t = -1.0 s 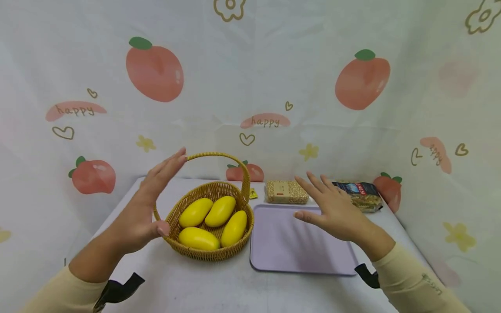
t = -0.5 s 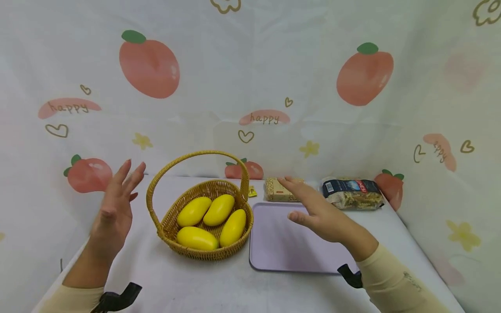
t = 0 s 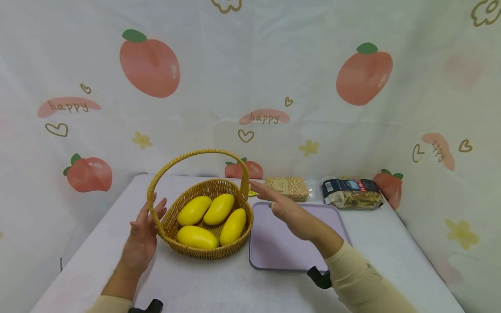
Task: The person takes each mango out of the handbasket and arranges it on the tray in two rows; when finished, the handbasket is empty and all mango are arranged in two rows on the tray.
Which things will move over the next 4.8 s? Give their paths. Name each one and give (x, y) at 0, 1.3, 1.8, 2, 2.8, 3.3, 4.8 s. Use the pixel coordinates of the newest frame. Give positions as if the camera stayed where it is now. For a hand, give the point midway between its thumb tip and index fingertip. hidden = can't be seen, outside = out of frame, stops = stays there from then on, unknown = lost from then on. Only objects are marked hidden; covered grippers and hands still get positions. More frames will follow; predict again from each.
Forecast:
yellow mango: (197, 237) (196, 237) (193, 236) (192, 233) (208, 219) (235, 214) (283, 209)
left hand: (142, 204) (172, 223) stops
right hand: (257, 193) (184, 234) (185, 234) (186, 230) (205, 216) (232, 212) (281, 206)

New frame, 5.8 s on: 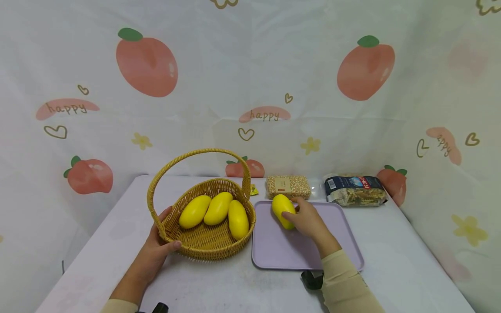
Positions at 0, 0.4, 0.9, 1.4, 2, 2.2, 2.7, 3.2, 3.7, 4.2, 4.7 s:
yellow mango: (238, 219) (238, 219) (238, 219) (238, 219) (238, 219) (238, 219) (238, 219) (238, 219) (229, 223) (214, 234) (212, 235)
right hand: (286, 208) (286, 208) (290, 193) (296, 179) (282, 181) (266, 189) (246, 199) (221, 207) (215, 225) (213, 234) (209, 236)

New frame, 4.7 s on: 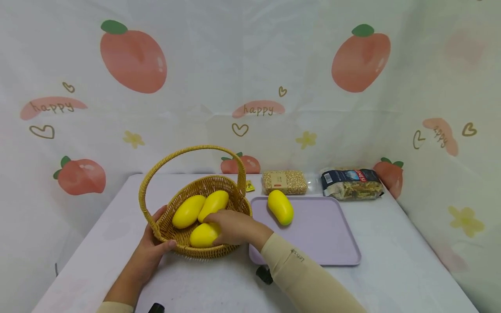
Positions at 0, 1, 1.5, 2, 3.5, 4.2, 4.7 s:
yellow mango: (207, 234) (208, 227) (225, 229) (249, 216) (307, 191) (309, 205) (309, 206)
right hand: (204, 235) (204, 228) (221, 230) (246, 217) (307, 189) (309, 202) (309, 203)

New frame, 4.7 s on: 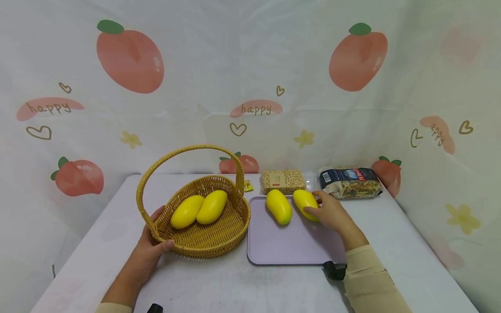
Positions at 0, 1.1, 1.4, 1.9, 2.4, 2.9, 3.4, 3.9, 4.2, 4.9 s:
yellow mango: (212, 207) (212, 207) (212, 207) (212, 207) (212, 207) (212, 207) (212, 207) (212, 207) (212, 207) (203, 219)
right hand: (307, 202) (311, 194) (310, 185) (305, 178) (288, 185) (265, 195) (234, 194) (215, 186) (204, 191) (198, 220)

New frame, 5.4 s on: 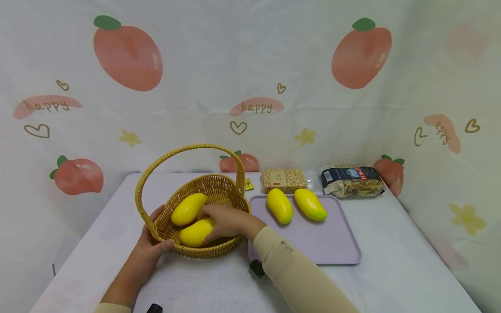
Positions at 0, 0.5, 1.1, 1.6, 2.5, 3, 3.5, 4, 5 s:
yellow mango: (199, 231) (199, 225) (209, 220) (241, 214) (277, 237) stops
right hand: (198, 234) (197, 228) (206, 221) (237, 217) (275, 239) (276, 241) (278, 240) (280, 238) (282, 230)

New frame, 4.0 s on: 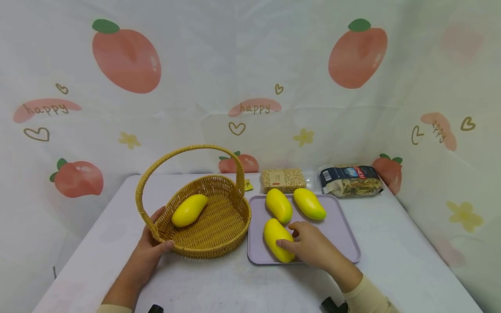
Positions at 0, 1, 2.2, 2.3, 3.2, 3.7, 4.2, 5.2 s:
yellow mango: (189, 210) (189, 210) (189, 210) (189, 210) (189, 210) (189, 210) (188, 213) (203, 221)
right hand: (280, 237) (281, 230) (259, 187) (251, 185) (198, 189) (181, 199) (174, 215) (186, 219)

